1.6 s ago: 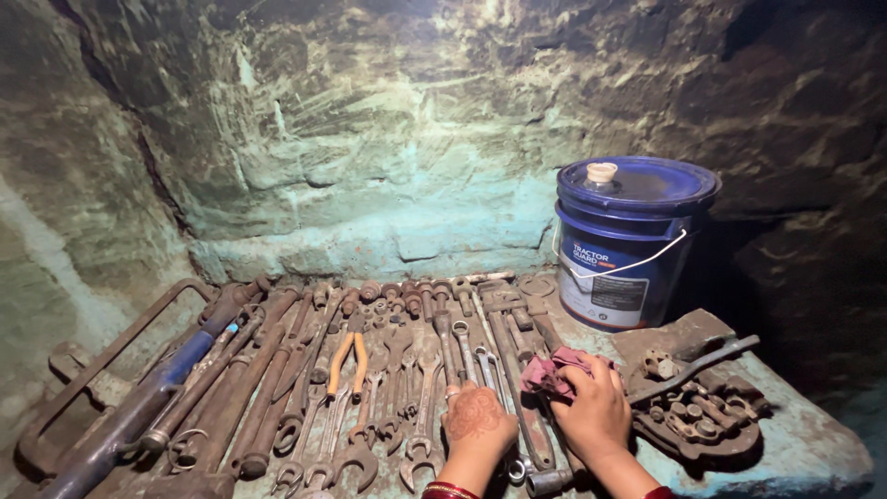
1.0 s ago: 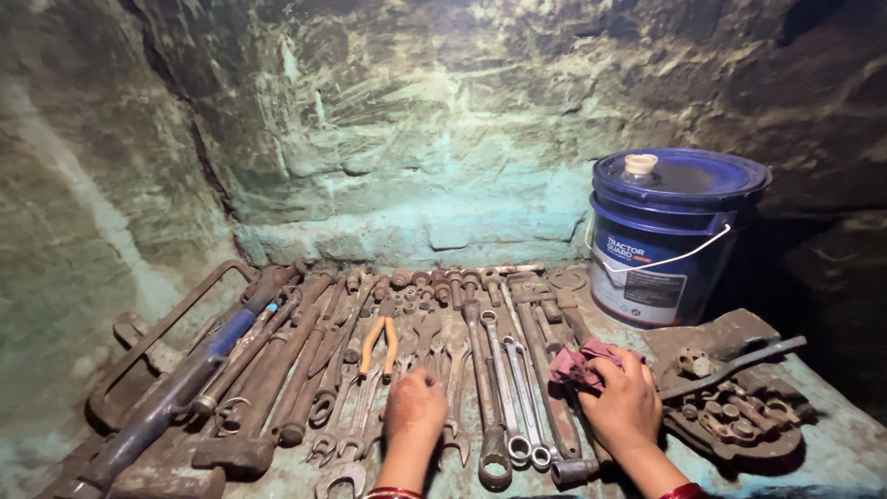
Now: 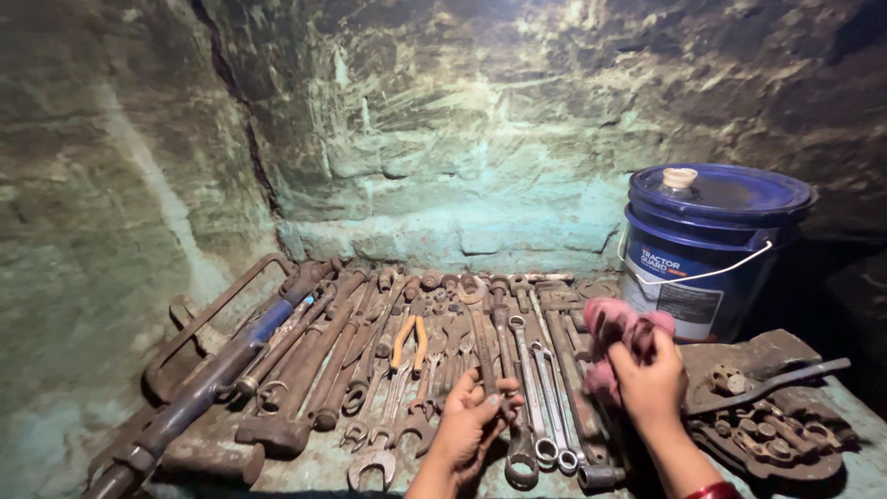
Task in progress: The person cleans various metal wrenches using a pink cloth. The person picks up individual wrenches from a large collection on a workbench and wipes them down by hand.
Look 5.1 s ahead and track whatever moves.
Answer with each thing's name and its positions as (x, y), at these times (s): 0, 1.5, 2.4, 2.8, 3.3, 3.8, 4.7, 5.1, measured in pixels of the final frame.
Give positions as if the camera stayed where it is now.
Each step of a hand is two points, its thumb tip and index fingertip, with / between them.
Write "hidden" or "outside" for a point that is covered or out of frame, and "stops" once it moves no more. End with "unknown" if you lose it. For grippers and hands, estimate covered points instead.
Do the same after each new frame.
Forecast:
pink cloth: (617, 340) (519, 308) (518, 316) (543, 323) (555, 303) (529, 278) (546, 307) (613, 283)
silver open-ended wrench: (484, 353) (508, 363) (510, 352) (515, 367) (535, 348) (505, 308) (496, 315) (491, 319)
left hand: (498, 398)/(496, 376) (506, 362)/(508, 385) (512, 352)/(516, 371) (513, 367)/(511, 377) (530, 367)/(523, 392) (513, 310)/(507, 337) (526, 323)/(522, 337) (501, 319)/(502, 329)
right hand: (612, 346)/(629, 336) (523, 294)/(518, 295) (530, 298)/(536, 323) (558, 292)/(548, 311) (567, 282)/(552, 287) (529, 266)/(522, 274) (554, 297)/(548, 314) (620, 277)/(619, 278)

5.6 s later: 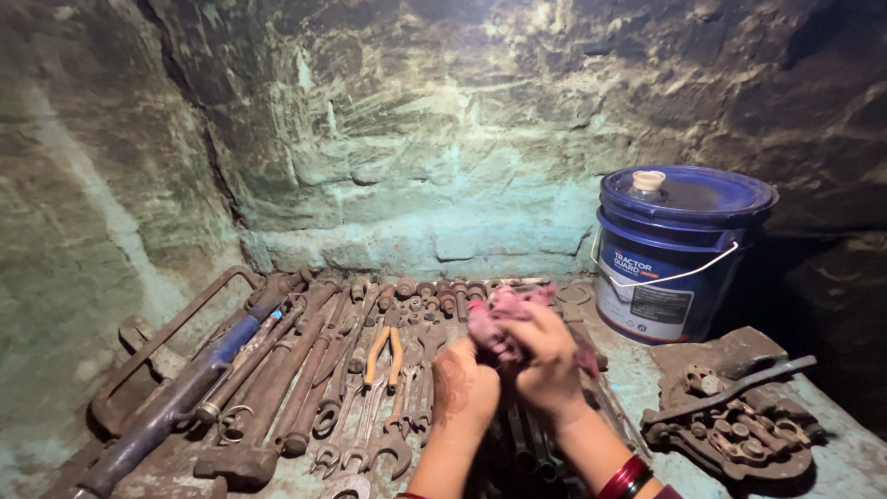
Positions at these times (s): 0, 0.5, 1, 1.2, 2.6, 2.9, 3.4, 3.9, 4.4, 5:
pink cloth: (507, 316) (520, 347) (505, 349) (488, 345) (488, 317) (461, 318) (484, 319) (474, 330) (484, 348) (496, 362)
silver open-ended wrench: (461, 348) (456, 364) (443, 339) (451, 322) (507, 366) (496, 373) (506, 374) (505, 384) (511, 402) (507, 331)
left hand: (485, 358)/(494, 341) (434, 338)/(456, 340) (422, 323)/(455, 303) (437, 309)/(459, 293) (490, 317)/(467, 306) (460, 319)/(436, 318) (496, 342)/(464, 327) (488, 353)/(462, 337) (486, 341)/(454, 334) (509, 357)/(482, 344)
right hand: (509, 343)/(503, 317) (519, 344)/(524, 320) (501, 373)/(491, 345) (485, 354)/(480, 349) (510, 370)/(497, 378) (515, 379)/(495, 373) (513, 369)/(495, 373) (532, 359)/(513, 353) (513, 379)/(497, 364) (522, 354)/(503, 350)

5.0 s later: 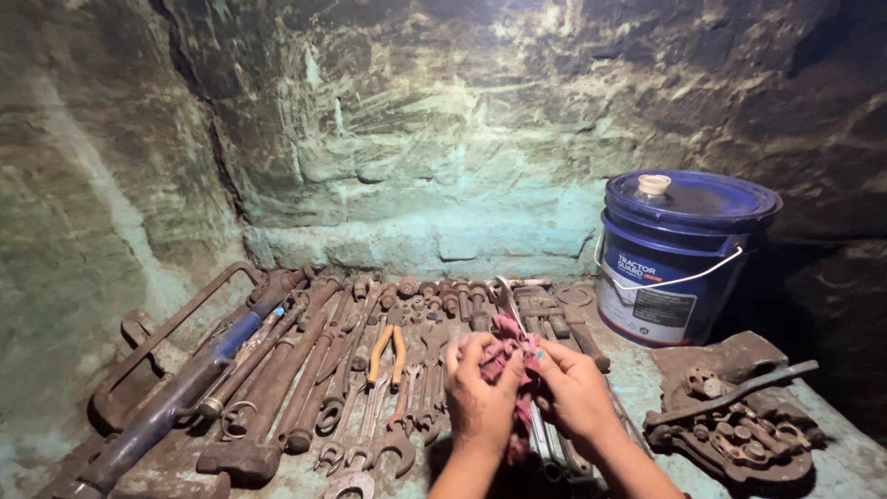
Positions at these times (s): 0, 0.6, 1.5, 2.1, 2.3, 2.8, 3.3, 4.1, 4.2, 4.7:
pink cloth: (507, 360) (543, 368) (546, 366) (384, 383) (378, 402) stops
silver open-ended wrench: (518, 330) (580, 326) (588, 351) (543, 368) (517, 372) (487, 394) (487, 397) (475, 407) stops
left hand: (520, 356)/(493, 342) (546, 382)/(521, 356) (550, 376)/(521, 354) (375, 364)/(346, 359) (365, 384)/(336, 381) (374, 387)/(345, 378) stops
right hand: (533, 353)/(513, 349) (567, 339)/(555, 321) (606, 331)/(571, 328) (542, 350)/(532, 346) (519, 354)/(509, 357) (487, 377)/(489, 374) (484, 378)/(487, 375) (474, 383)/(475, 378) stops

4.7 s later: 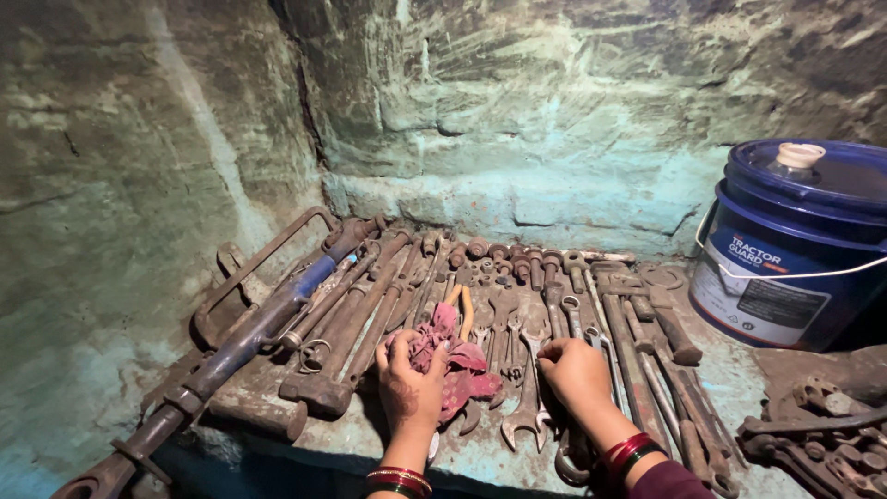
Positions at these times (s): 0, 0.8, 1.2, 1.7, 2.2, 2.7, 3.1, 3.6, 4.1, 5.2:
pink cloth: (452, 360) (459, 349) (580, 314) (606, 341) (600, 345) (595, 344) (592, 344) (596, 347) (622, 304) (560, 319)
silver open-ended wrench: (538, 381) (556, 381) (556, 381) (556, 381) (556, 381) (556, 381) (556, 381) (556, 381) (556, 381) hidden
dark rusty open-ended wrench: (527, 391) (527, 391) (527, 391) (529, 384) (532, 360) (529, 338) (552, 399) (539, 376) (540, 356) (533, 272)
left hand: (444, 349)/(417, 337) (458, 337)/(418, 322) (553, 365)/(528, 332) (509, 408)/(504, 408) (503, 373)/(502, 359) (487, 312)/(502, 300) (513, 327)/(532, 308) (525, 298)/(491, 269) (508, 272)/(530, 263) (525, 250)/(558, 268)
right hand: (541, 359)/(544, 356) (517, 369)/(558, 286) (585, 356)/(591, 297) (615, 383)/(621, 329) (615, 390)/(607, 334) (605, 390)/(603, 335) (606, 389)/(602, 335) (589, 382)/(606, 336) (614, 310)/(641, 288) (551, 363)/(557, 313)

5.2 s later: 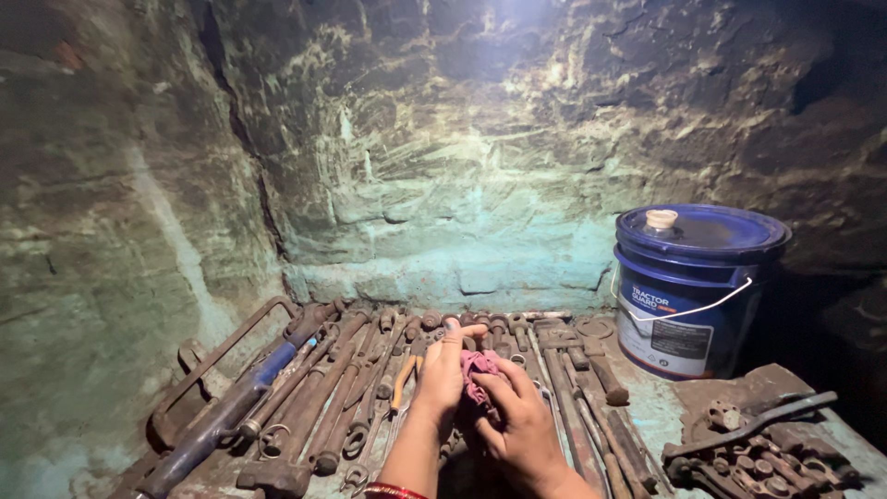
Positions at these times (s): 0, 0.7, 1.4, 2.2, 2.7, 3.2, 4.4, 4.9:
pink cloth: (481, 377) (499, 425) (497, 381) (512, 370) (501, 352) (513, 353) (468, 391) (475, 404)
dark rusty open-ended wrench: (456, 340) hidden hidden hidden hidden hidden (446, 366) (459, 366)
left hand: (451, 322)/(484, 333) (444, 328)/(503, 346) (421, 331)/(508, 347) (463, 330)/(518, 347) (465, 326)/(490, 341) (482, 323)/(517, 342) (430, 318)/(461, 333) (447, 320)/(472, 335)
right hand: (479, 419)/(477, 372) (488, 393)/(472, 371) (495, 409)/(488, 368) (509, 402)/(504, 368) (500, 396)/(498, 361) (509, 390)/(510, 359) (469, 414)/(471, 386) (472, 407)/(483, 397)

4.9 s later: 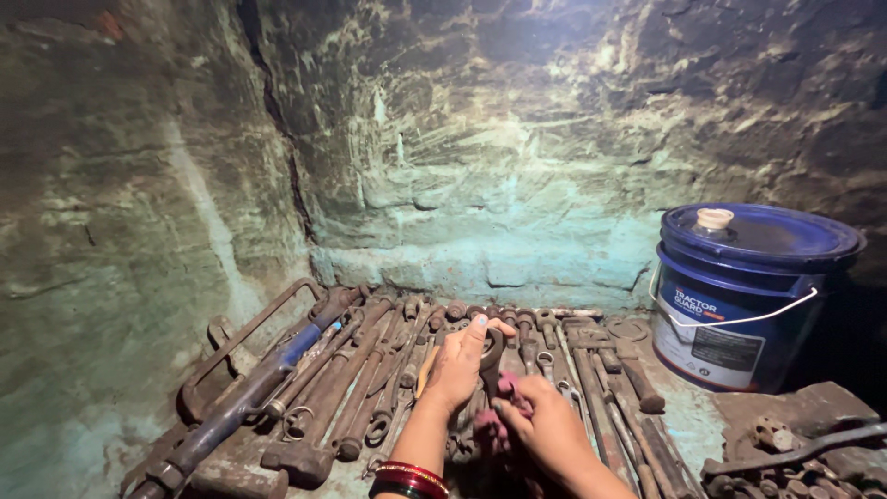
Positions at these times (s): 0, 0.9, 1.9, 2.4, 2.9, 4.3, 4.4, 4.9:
pink cloth: (502, 405) (519, 365) (525, 411) (510, 403) (490, 359) (484, 405) (480, 398) (486, 405)
dark rusty open-ended wrench: (491, 366) (505, 386) (509, 387) (504, 375) hidden (456, 333) (456, 332) (471, 328)
left hand: (479, 318)/(504, 335) (499, 321)/(529, 343) (502, 325)/(511, 335) (507, 329)/(521, 322) (466, 318)/(491, 322) (455, 312)/(485, 298) (453, 312)/(487, 301) (474, 314)/(494, 307)
right hand: (499, 408)/(510, 398) (523, 394)/(529, 361) (513, 432)/(520, 404) (502, 423)/(513, 397) (477, 398)/(491, 359) (471, 381)/(458, 369) (473, 389)/(465, 364) (474, 382)/(466, 365)

